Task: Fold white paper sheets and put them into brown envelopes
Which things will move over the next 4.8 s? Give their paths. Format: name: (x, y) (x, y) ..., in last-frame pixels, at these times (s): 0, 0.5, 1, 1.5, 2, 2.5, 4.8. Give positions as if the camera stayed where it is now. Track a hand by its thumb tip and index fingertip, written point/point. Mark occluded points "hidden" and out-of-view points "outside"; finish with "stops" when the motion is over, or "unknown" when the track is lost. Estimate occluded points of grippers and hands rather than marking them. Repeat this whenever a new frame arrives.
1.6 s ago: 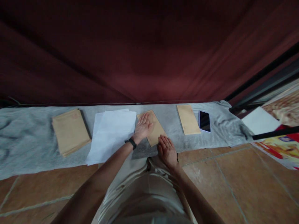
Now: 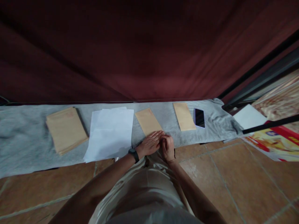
brown envelope: (149, 125) (149, 124) (149, 124) (150, 124) (149, 126) (149, 125) (159, 120)
left hand: (160, 145)/(165, 136) (161, 148)/(162, 144) (161, 149)/(164, 140) (154, 138)/(159, 140) (152, 119)/(151, 112) (159, 135)/(162, 128) unknown
right hand: (164, 141)/(161, 138) (155, 136)/(151, 131) (148, 122)/(148, 115) (160, 140)/(157, 133) (164, 142)/(160, 136) (165, 140)/(161, 135) (168, 130)/(168, 131)

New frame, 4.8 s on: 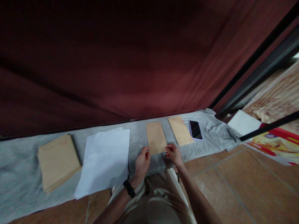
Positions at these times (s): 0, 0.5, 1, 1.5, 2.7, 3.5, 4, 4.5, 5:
right hand: (166, 147)/(167, 147) (167, 147)/(167, 146) (168, 148)/(166, 147) (168, 148)/(167, 147) (171, 149)/(168, 147) (160, 153)/(157, 148) (157, 143)/(154, 137) (153, 132)/(152, 127) (152, 140)/(148, 135)

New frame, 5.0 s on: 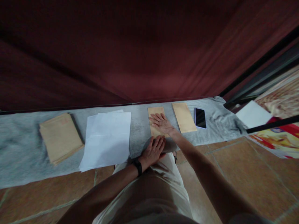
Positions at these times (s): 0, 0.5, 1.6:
brown envelope: (158, 123) (158, 123) (149, 115)
left hand: (166, 154)/(166, 141) (165, 155)/(165, 143) (155, 130)/(155, 128)
right hand: (153, 125)/(149, 120) (157, 136)/(152, 132) (165, 129)/(161, 126)

